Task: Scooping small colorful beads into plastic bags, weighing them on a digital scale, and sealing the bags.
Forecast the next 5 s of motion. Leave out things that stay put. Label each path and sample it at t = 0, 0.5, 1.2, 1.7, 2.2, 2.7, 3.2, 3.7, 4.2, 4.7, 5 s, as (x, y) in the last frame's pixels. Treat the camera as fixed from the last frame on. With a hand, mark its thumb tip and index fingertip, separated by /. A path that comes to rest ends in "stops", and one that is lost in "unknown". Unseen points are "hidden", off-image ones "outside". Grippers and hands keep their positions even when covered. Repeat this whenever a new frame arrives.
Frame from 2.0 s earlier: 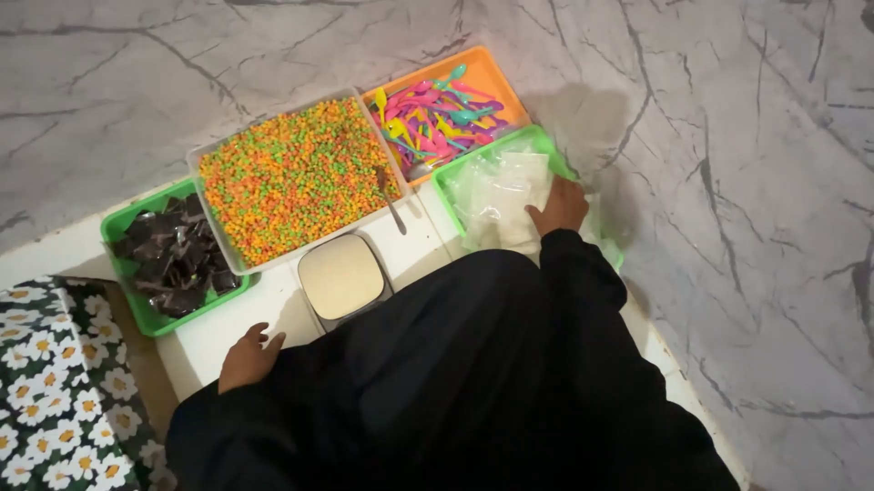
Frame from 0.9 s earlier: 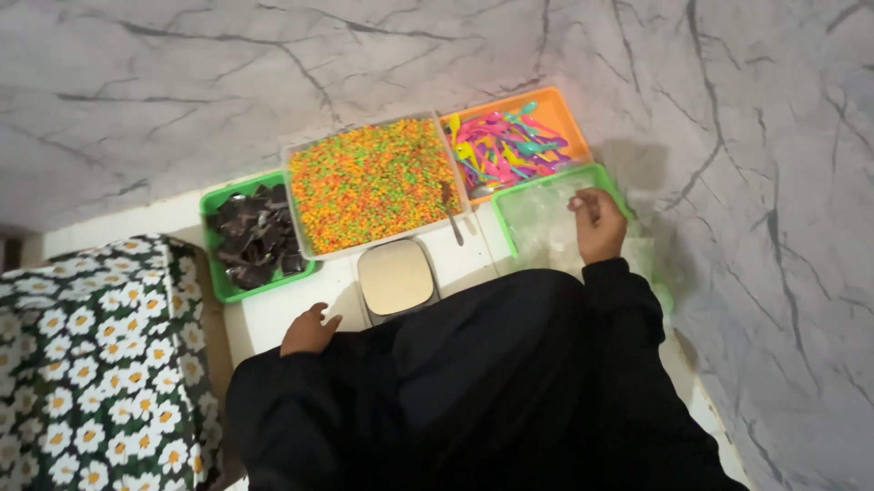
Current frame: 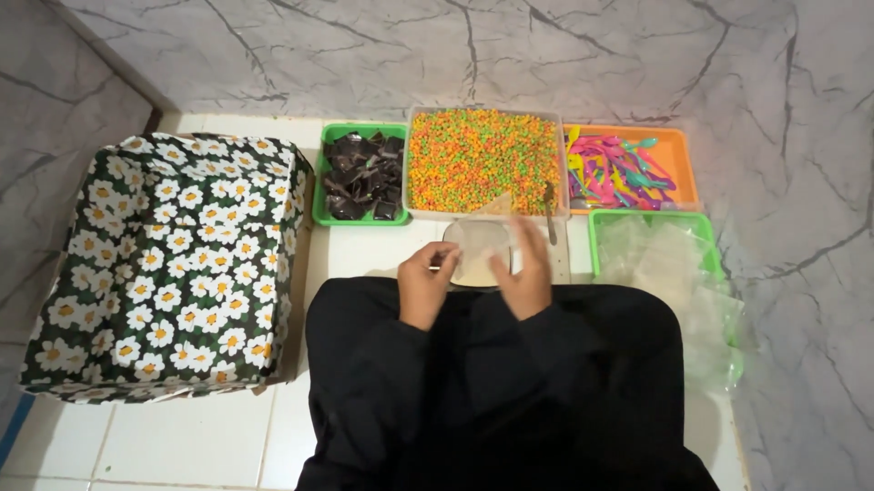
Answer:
small clear plastic bag: (479, 239) (485, 258) (493, 247) (441, 199) (447, 194) (455, 206) (456, 245) (461, 253) (428, 213) (445, 207) (453, 198)
small teal plastic spoon: hidden hidden hidden hidden hidden (558, 178) (491, 239) (458, 271) (422, 230) (435, 225) (446, 212)
metal spoon: (549, 213) (549, 213) (549, 213) (549, 213) (549, 213) (549, 213) (549, 213) (549, 213) (549, 213) (560, 194) (562, 186)
left hand: (456, 256)/(455, 249) (481, 273)/(476, 259) (486, 275)/(477, 221) (471, 227)/(431, 176) (479, 228)/(436, 172) (478, 235)/(446, 184) (473, 270)/(456, 222) (477, 278)/(461, 228) (450, 236)/(418, 189) (464, 234)/(435, 180) (469, 218)/(446, 176)
right hand: (489, 253)/(511, 218) (501, 265)/(495, 241) (529, 249)/(521, 227) (606, 195)/(606, 200) (576, 199)/(581, 199) (587, 192)/(587, 179) (517, 238)/(511, 227) (475, 257)/(476, 250) (559, 235)/(581, 222) (573, 199)/(573, 199) (591, 197)/(582, 197)

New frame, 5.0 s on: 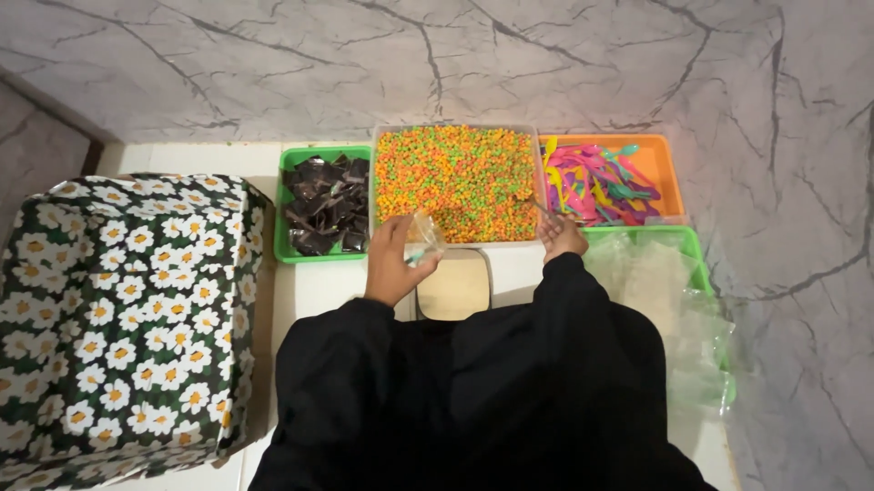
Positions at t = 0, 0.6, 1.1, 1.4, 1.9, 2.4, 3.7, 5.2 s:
small clear plastic bag: (422, 239) (471, 204) (480, 198) (455, 196) (451, 211) (476, 203) (460, 201) (465, 186)
metal spoon: (541, 209) (553, 195) (532, 188) (549, 185) (539, 214) (552, 189) (532, 209) (519, 164)
left hand: (441, 259)/(414, 216) (491, 220)/(477, 185) (498, 216)/(481, 173) (474, 216)/(448, 172) (470, 228)/(444, 194) (490, 215)/(477, 185) (476, 218)/(451, 186) (485, 198)/(454, 163)
right hand: (572, 216)/(562, 216) (598, 204)/(590, 214) (557, 192)/(546, 200) (593, 196)/(584, 198) (571, 215)/(562, 220) (598, 195)/(586, 204) (563, 209)/(555, 216) (568, 173)/(553, 177)

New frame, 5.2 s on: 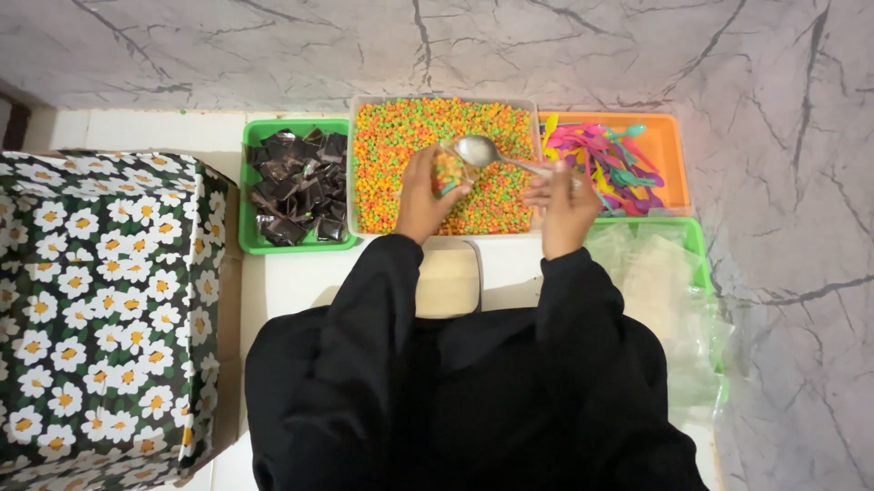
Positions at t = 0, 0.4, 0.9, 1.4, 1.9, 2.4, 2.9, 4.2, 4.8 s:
small clear plastic bag: (449, 172) (412, 181) (443, 195) (460, 190) (470, 185) (457, 184) (458, 183) (420, 179) (444, 195)
metal spoon: (511, 161) (538, 189) (532, 191) (530, 183) (532, 185) (520, 190) (525, 175) (549, 155) (535, 186)
left hand: (470, 188)/(438, 145) (437, 179)/(395, 144) (457, 210)/(433, 175) (476, 206)/(456, 167) (490, 202)/(459, 170) (475, 197)/(446, 169) (469, 197)/(452, 168) (433, 170)/(420, 146) (461, 215)/(436, 181)
right hand: (565, 165)/(548, 168) (570, 192)/(560, 197) (570, 196)/(559, 199) (579, 181)/(562, 190) (564, 183)/(553, 192) (557, 191)/(544, 195) (577, 168)/(564, 178) (582, 149)/(562, 163) (577, 182)/(567, 191)

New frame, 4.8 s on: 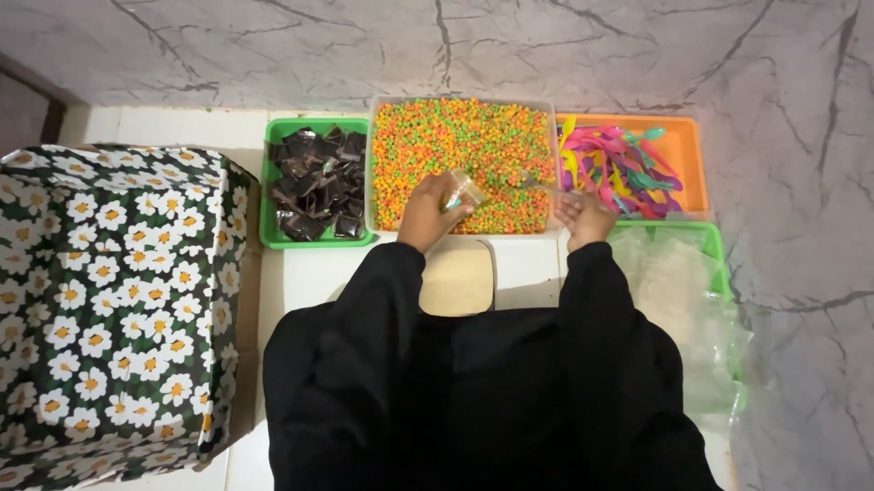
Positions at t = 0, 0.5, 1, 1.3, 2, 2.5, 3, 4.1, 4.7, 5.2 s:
small clear plastic bag: (459, 194) (483, 193) (453, 189) (432, 191) (420, 216) (454, 259) (465, 257) (442, 256) stops
metal spoon: (549, 188) (545, 186) (558, 167) (542, 196) (523, 203) (515, 224) stops
left hand: (475, 214)/(452, 179) (496, 215)/(480, 178) (469, 196)/(455, 161) (434, 178)/(424, 155) (437, 193)/(411, 163) (475, 276)/(456, 214) (464, 347)/(451, 351) (439, 332)/(429, 323) (429, 324)/(415, 312) (415, 295)/(406, 246)
right hand: (592, 185)/(581, 194) (597, 172)/(580, 182) (619, 168)/(598, 174) (574, 203)/(573, 200) (552, 222)/(549, 220) (475, 241)/(480, 236) (506, 253)/(512, 254) (468, 334)/(479, 323) (488, 271)/(503, 269) (478, 268)/(482, 262)

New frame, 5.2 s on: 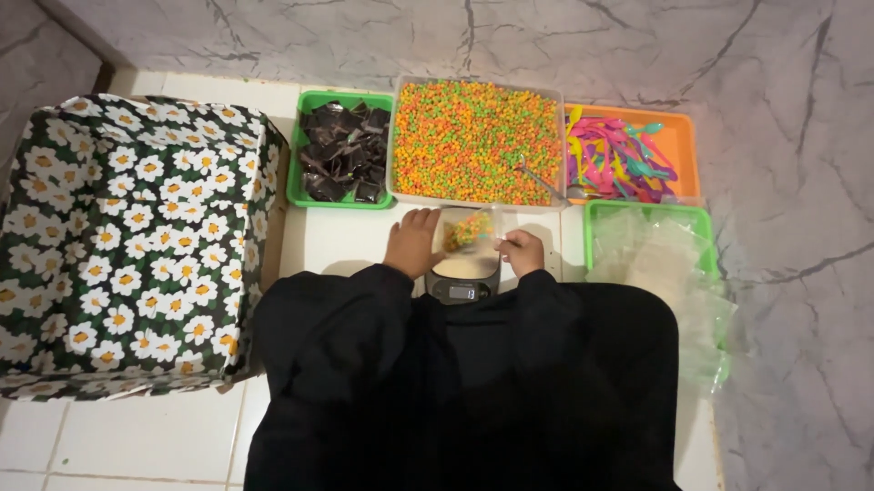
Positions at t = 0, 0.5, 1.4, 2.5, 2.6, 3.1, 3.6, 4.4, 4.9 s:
small clear plastic bag: (468, 232) (449, 179) (433, 177) (463, 230) (470, 238) (470, 245) stops
small teal plastic spoon: hidden (447, 183) (433, 183) (467, 234) (477, 239) (479, 248) (479, 248) (476, 256) (473, 255)
left hand: (444, 256)/(438, 210) (451, 207)/(424, 175) (435, 200)/(411, 180) (452, 257)/(432, 206) (446, 267)/(436, 234) (447, 316)/(436, 320) (446, 316)/(433, 318) (364, 269)/(353, 261) (366, 266)/(357, 259)
right hand: (499, 242)/(503, 238) (526, 227)/(526, 227) (526, 242)/(523, 240) (488, 221)/(491, 220) (505, 229)/(509, 227) (510, 236)/(513, 243) (511, 263)/(523, 264) (499, 265)/(511, 264) (497, 259)/(506, 260)

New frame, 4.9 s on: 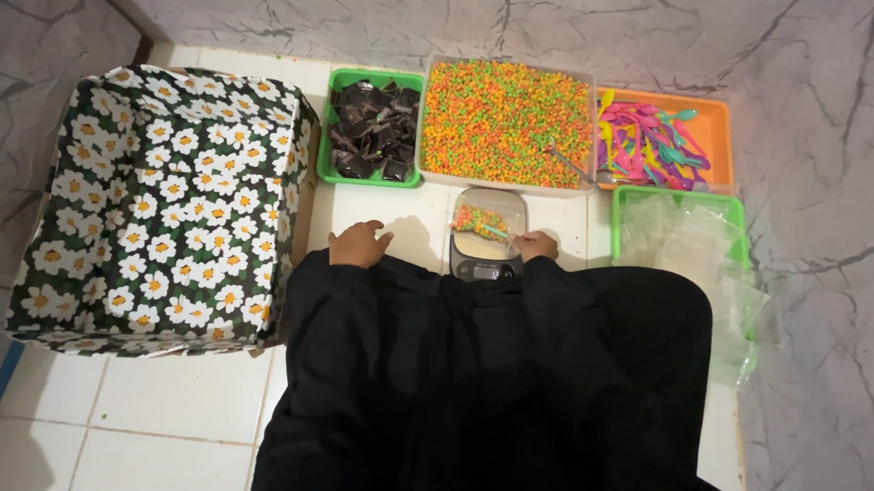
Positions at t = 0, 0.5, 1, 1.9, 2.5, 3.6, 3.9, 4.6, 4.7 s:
small clear plastic bag: (486, 225) (478, 213) (366, 198) (331, 186) (386, 199) (476, 247) (481, 257) (498, 277) (501, 275)
small teal plastic spoon: (493, 230) (481, 216) (369, 204) (378, 206) (383, 208) (481, 253) (485, 255) (505, 274) (508, 272)
small dark brown sachet: hidden hidden hidden (407, 155) (471, 193) (489, 245) (490, 259) stops
left hand: (387, 235)/(378, 228) (387, 234)/(380, 222) (389, 229)/(346, 171) (361, 197)/(321, 174) (414, 215)/(383, 173) (496, 269)/(490, 211) (500, 268)/(490, 208) (509, 246)/(503, 229) (511, 243)/(508, 232)
right hand: (516, 236)/(525, 237) (504, 211)/(510, 209) (381, 199)/(382, 193) (397, 155)/(396, 151) (468, 189)/(473, 183) (500, 237)/(491, 226) (493, 248)/(497, 240) (512, 252)/(516, 240) (520, 249)/(528, 231)

